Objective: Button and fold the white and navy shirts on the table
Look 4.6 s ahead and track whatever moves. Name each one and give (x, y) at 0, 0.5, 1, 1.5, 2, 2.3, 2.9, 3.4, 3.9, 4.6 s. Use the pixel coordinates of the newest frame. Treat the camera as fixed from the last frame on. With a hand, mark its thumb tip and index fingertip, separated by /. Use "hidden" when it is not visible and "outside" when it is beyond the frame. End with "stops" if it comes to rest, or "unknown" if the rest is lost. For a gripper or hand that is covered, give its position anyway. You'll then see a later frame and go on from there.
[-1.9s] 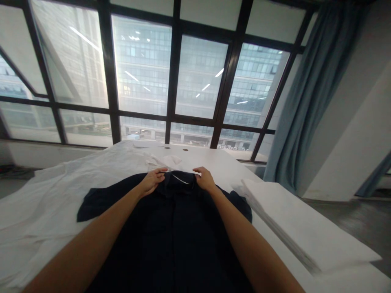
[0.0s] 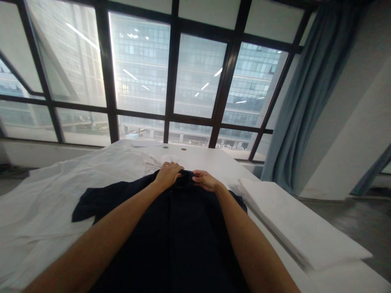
navy short-sleeved shirt: (169, 236) (169, 235) (169, 234) (169, 235) (168, 230) (168, 228) (169, 231) (170, 235) (170, 237) (170, 239)
left hand: (180, 174)/(183, 171) (177, 169)/(180, 170) (183, 167)/(186, 168) (185, 166)/(186, 163) (156, 180)/(160, 180) (167, 172)/(168, 173) (172, 177)/(170, 180) (173, 184)/(173, 182) (173, 184)/(172, 185) (173, 186)/(173, 185)
right hand: (192, 180)/(192, 177) (196, 185)/(193, 178) (192, 181)/(190, 176) (191, 175)/(189, 167) (188, 172)/(184, 170) (182, 179)/(184, 176) (178, 184)/(175, 184) stops

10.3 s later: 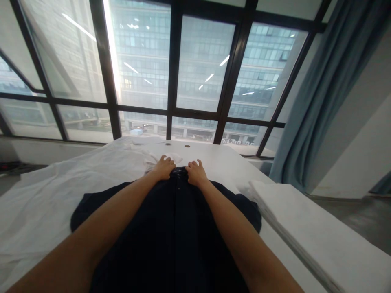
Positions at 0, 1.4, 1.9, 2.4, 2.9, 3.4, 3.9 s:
navy short-sleeved shirt: (175, 236) (174, 271) (173, 275) (175, 271) stops
left hand: (170, 173)/(174, 170) (174, 210)/(173, 213) unknown

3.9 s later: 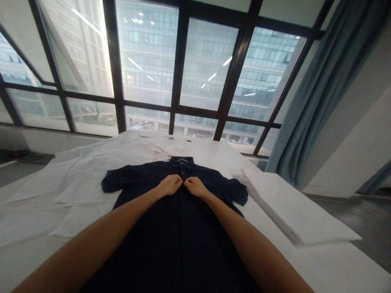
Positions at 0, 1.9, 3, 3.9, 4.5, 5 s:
navy short-sleeved shirt: (180, 226) (177, 238) (178, 241) (179, 219) (177, 231) (178, 219)
left hand: (181, 181)/(181, 186) (151, 166)/(150, 158) (169, 190)/(170, 184) (168, 164)/(168, 162) (165, 183)/(163, 174) (164, 166)/(161, 166)
right hand: (184, 183)/(186, 189) (235, 187)/(242, 185) (193, 193)/(192, 182) (189, 187)/(186, 186) (184, 195)/(192, 182) (198, 171)/(201, 174)

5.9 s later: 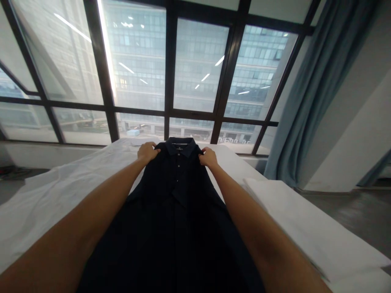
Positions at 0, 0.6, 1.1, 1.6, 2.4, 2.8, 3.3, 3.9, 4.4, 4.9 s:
navy short-sleeved shirt: (177, 224) (173, 236) (170, 254) (172, 262) (191, 262) (184, 262) (176, 262) (174, 279) (173, 284) outside
left hand: (159, 149)/(156, 147) (154, 200)/(155, 188) (133, 253)/(138, 226) outside/(77, 290) outside outside/(170, 255) outside/(168, 260) outside/(176, 278) outside/(187, 281) outside
right hand: (201, 155)/(201, 152) (200, 195)/(204, 186) (206, 282)/(215, 276) (223, 254)/(225, 253) (241, 248)/(236, 235) (230, 254)/(217, 230) (187, 287)/(183, 253) outside/(177, 292) outside/(180, 289) (207, 271)/(205, 268)

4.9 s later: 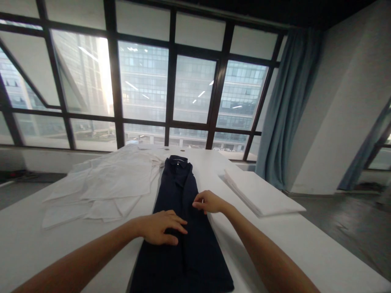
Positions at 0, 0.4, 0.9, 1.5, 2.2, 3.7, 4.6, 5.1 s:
navy short-sleeved shirt: (180, 224) (179, 209) (178, 204) (178, 205) (178, 204) (178, 180) (176, 184) (177, 188)
left hand: (179, 245)/(190, 236) (169, 177)/(172, 173) (170, 177)/(169, 174) (162, 166)/(162, 166) (165, 153)/(162, 150) (164, 159)/(162, 169) (175, 188)/(175, 183) (169, 199)/(165, 190)
right hand: (193, 204)/(193, 206) (191, 175)/(190, 172) (185, 174)/(187, 171) (192, 168)/(192, 166) (191, 155)/(192, 153) (192, 166)/(193, 172) (180, 188)/(181, 182) (186, 193)/(195, 186)

